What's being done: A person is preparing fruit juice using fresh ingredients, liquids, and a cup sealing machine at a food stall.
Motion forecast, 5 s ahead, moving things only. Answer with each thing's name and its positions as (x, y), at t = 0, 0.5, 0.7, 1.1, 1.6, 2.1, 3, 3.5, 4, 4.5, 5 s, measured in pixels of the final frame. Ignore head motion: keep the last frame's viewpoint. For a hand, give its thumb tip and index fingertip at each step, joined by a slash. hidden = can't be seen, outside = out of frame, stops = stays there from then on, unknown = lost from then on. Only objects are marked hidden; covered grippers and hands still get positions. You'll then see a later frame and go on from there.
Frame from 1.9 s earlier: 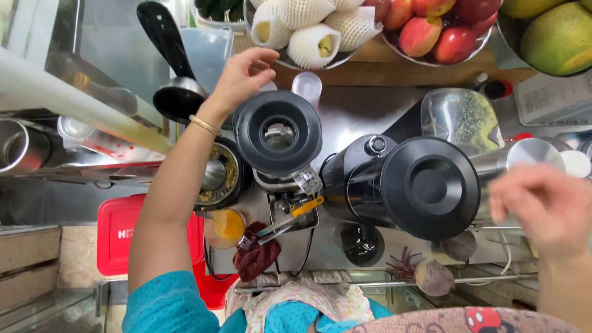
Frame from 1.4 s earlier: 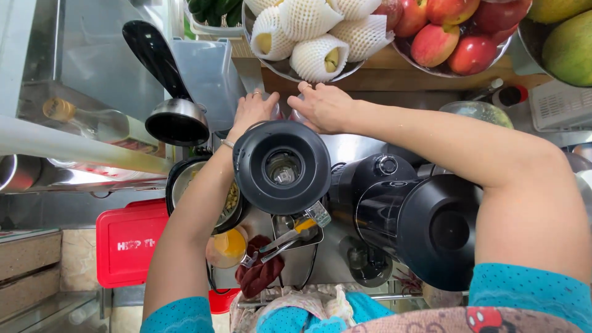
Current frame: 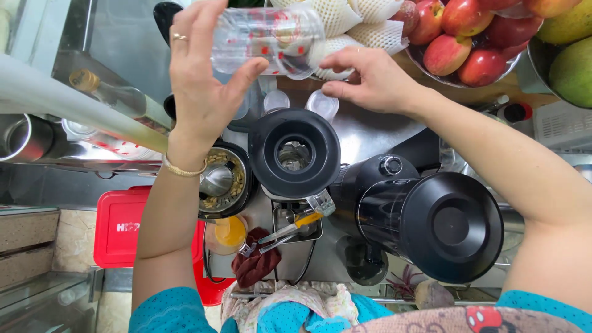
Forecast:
clear plastic cup: (268, 42) (258, 278) (289, 279) (320, 239) (290, 244) stops
small clear jar: (511, 122) (511, 122) (511, 122) (511, 122) (511, 122) (511, 122) (490, 133) (568, 165) (572, 295) (386, 306) (350, 287)
red jar lid: (528, 111) (528, 111) (528, 111) (528, 111) (528, 111) (528, 111) (496, 130) outside outside (397, 302) (359, 284)
black-lidded jar: (512, 114) (512, 114) (512, 114) (512, 114) (512, 114) (512, 114) (512, 114) (512, 114) (512, 114) (496, 130) outside
left hand: (269, 66)/(225, 6) (257, 276)/(237, 215) (298, 301)/(287, 255) (322, 249)/(310, 223) (285, 261)/(268, 251) (499, 293)/(525, 287) (532, 277)/(543, 241) (539, 277)/(554, 237) (539, 308)/(547, 271) (388, 313)/(369, 293) (354, 297)/(341, 271)
right hand: (326, 95)/(319, 69) (302, 272)/(288, 247) (359, 284)/(360, 268) (408, 300)/(412, 293) outside (554, 210)/(555, 199) (474, 143)/(489, 118) (566, 176)/(566, 153) (588, 186)/(567, 167) (494, 137)/(496, 118) outside

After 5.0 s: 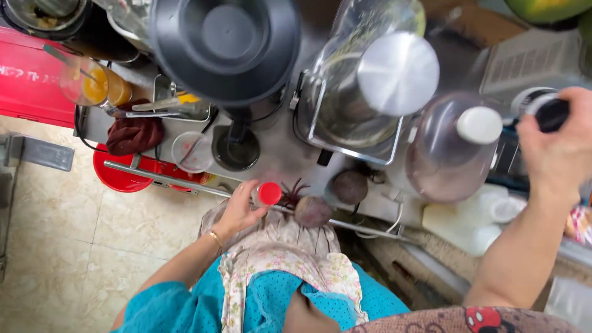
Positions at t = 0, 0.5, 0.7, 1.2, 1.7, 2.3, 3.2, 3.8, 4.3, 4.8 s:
small clear jar: (260, 195) (229, 179) (229, 177) (236, 181) (213, 180) (208, 180) (208, 185) (207, 185) (175, 177) (193, 185)
red jar lid: (269, 193) (222, 179) (220, 178) (229, 184) (251, 167) (218, 168) stops
black-lidded jar: (544, 111) (306, 153) (306, 134) (312, 136) stops
small white plastic spoon: hidden hidden hidden hidden (224, 181) (232, 180) (229, 185) (234, 182) (225, 166) (225, 172)
left hand: (265, 206)/(256, 180) (236, 192)/(228, 165) (233, 192)/(226, 164) (234, 193)/(237, 168) (212, 197)/(212, 167) (207, 195)/(204, 163) (208, 203)/(206, 169) (209, 202)/(206, 168) (183, 193)/(167, 162) (198, 200)/(185, 170)
right hand: (533, 131)/(550, 118) (289, 158)/(300, 143) (285, 151)/(297, 131) (247, 188)/(251, 173) (265, 174)/(274, 156) (241, 180)/(242, 177) (238, 185)/(239, 181) (244, 183)/(245, 179) (243, 165)/(245, 164) (238, 174)/(239, 174)

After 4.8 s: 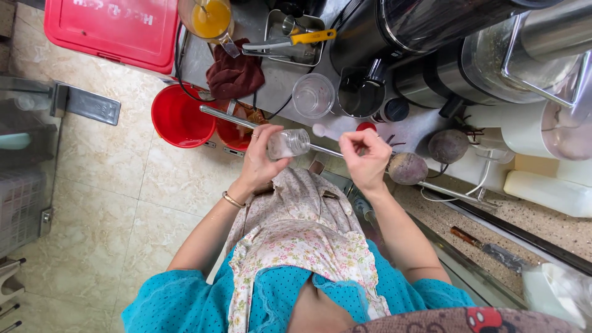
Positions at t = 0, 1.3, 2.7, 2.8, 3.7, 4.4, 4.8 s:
small clear jar: (289, 143) (423, 148) (438, 116) stops
red jar lid: (366, 128) (455, 146) (452, 113) stops
translucent squeeze bottle: (558, 169) (558, 169) (581, 213) (512, 204) (287, 161) (250, 129) (262, 95)
steel jigger: hidden hidden hidden hidden (342, 15) (335, 13) (368, 62)
left hand: (289, 159)/(280, 128) (405, 168)/(403, 136) (493, 219)/(534, 182) (479, 220)/(509, 170) (286, 179)/(276, 141) (257, 143)/(230, 107) (264, 115)/(260, 65)
right hand: (342, 136)/(344, 136) (425, 147)/(447, 133) (591, 207)/outside (525, 211)/outside (267, 94)/(276, 89) (344, 28)/(337, 21) (357, 70)/(384, 40)

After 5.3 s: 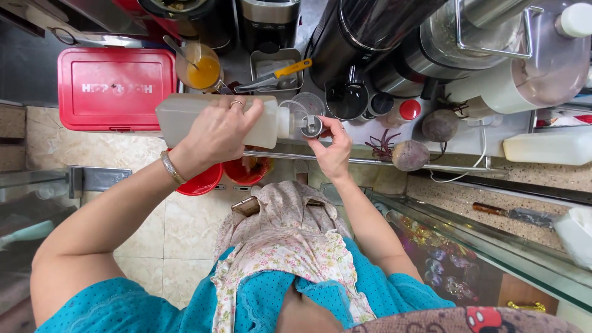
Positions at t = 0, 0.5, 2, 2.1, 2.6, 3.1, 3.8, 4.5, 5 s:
translucent squeeze bottle: (227, 121) (231, 111) (260, 143) (257, 144) (249, 137) (240, 122) (280, 129) (260, 167) (235, 156)
steel jigger: (312, 127) (317, 126) (321, 110) (319, 109) (321, 119) (318, 125) (327, 118) (332, 104) (333, 70)
left hand: (238, 135)/(254, 101) (245, 129)/(266, 97) (262, 166)/(245, 133) (258, 167)/(241, 135) (250, 154)/(252, 122) (251, 140)/(268, 104) (273, 148)/(267, 114) (277, 191)/(247, 166) (262, 180)/(229, 155)
right hand: (306, 135)/(315, 119) (308, 135)/(319, 119) (327, 115)/(317, 101) (323, 114)/(313, 100) (318, 127)/(324, 110) (313, 134)/(322, 118) (324, 125)/(330, 109) (325, 111)/(319, 101) (321, 76)/(333, 45)

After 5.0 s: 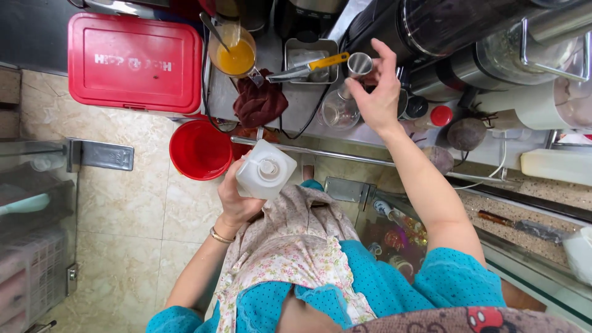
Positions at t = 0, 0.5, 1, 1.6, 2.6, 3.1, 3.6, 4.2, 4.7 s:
translucent squeeze bottle: (265, 172) (256, 167) (327, 181) outside (576, 159) (371, 104) (371, 104) (371, 104) hidden
steel jigger: (356, 72) (319, 49) (304, 54) stops
long metal spoon: (214, 31) (214, 31) (214, 31) (214, 31) (214, 31) (110, 58) (133, 105) (180, 111) (121, 191)
left hand: (277, 184)/(245, 157) (271, 183)/(243, 151) (305, 188)/(298, 149) (407, 169)/(421, 119) (94, 83)/(77, 70) (150, 75)/(148, 69) (121, 85)/(95, 52) (121, 1)/outside (44, 162)/(23, 155)
right hand: (347, 81)/(365, 49) (309, 61)/(319, 24) (324, 194)/(342, 162) outside (529, 157)/(555, 157) (182, 129)/(181, 106) (178, 132)/(172, 118) (224, 126)/(218, 116) (160, 184)/(158, 182)

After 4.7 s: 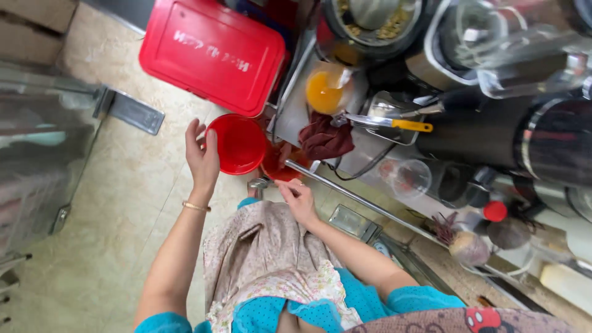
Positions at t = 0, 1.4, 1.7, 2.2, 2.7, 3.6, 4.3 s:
long metal spoon: (270, 184) (227, 144) (369, 139) (400, 136) (409, 144) stops
clear measuring cup of orange juice: (328, 90) (328, 90) (328, 90) (328, 90) (329, 114) (319, 120) (317, 122)
black and steel citrus juicer: (372, 17) (372, 17) (372, 17) (372, 17) (372, 49) (361, 77) (361, 80)
left hand: (215, 133)/(198, 120) (204, 195)/(200, 184) (221, 163)/(216, 150) (314, 40)/(292, 13) (341, 40)/(339, 22) (328, 72)/(324, 40) (326, 75)/(322, 43)
right hand: (285, 184)/(280, 180) (253, 150)/(249, 147) (385, 144)/(382, 138) (406, 128)/(420, 118) (319, 142)/(332, 141) (316, 145)/(322, 146) (316, 146)/(322, 145)

